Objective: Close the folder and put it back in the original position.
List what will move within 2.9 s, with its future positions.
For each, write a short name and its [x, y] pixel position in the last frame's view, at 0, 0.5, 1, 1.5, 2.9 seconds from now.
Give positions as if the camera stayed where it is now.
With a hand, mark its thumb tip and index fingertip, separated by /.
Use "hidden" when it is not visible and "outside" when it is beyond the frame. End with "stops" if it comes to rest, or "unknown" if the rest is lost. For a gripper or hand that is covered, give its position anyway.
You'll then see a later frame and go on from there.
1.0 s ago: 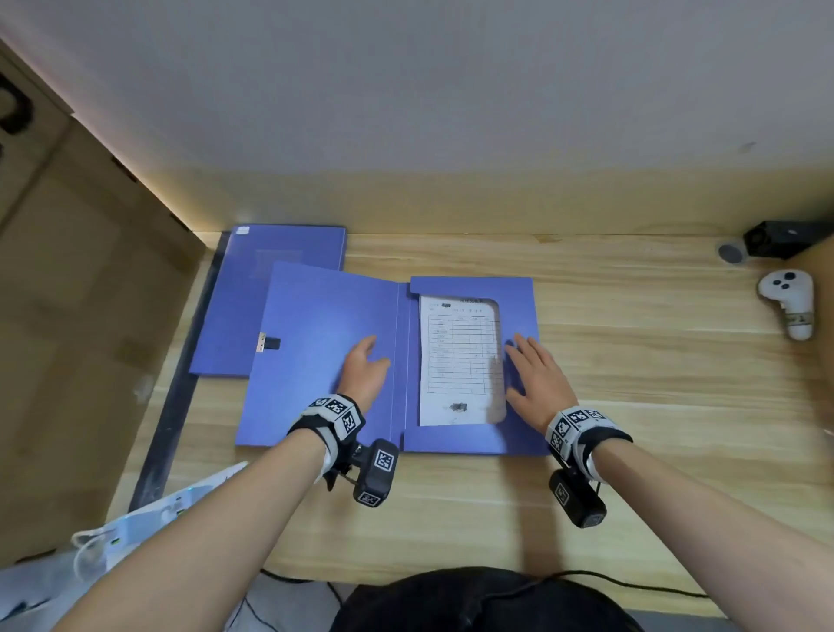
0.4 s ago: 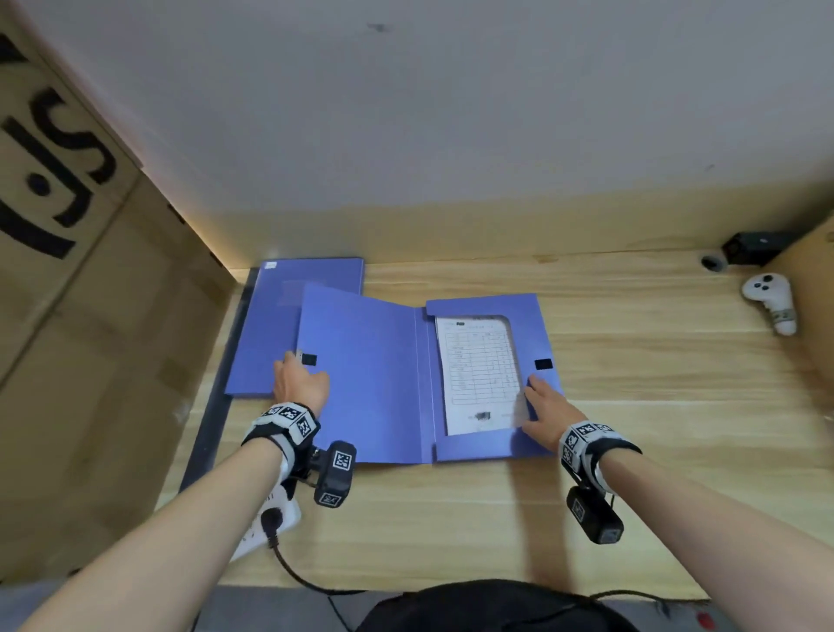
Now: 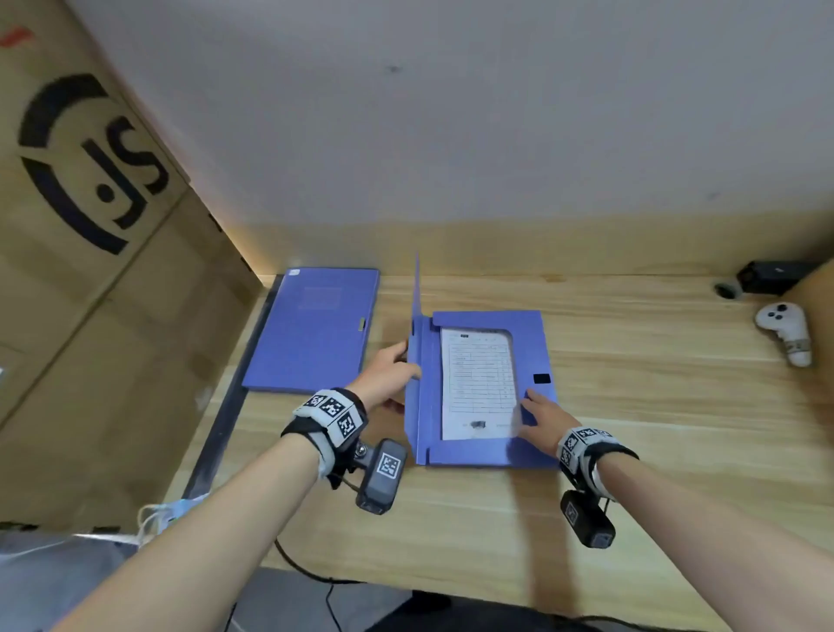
blue box folder: [472, 387] [493, 375] [498, 388] [486, 387] [319, 326]
left hand: [418, 371]/[427, 347] [470, 378]/[457, 370] [451, 396]/[435, 397] [439, 394]/[426, 394] [267, 327]/[260, 322]
right hand: [523, 426]/[522, 412] [545, 360]/[551, 392] [553, 396]/[570, 415] [541, 395]/[548, 408] [344, 347]/[353, 326]

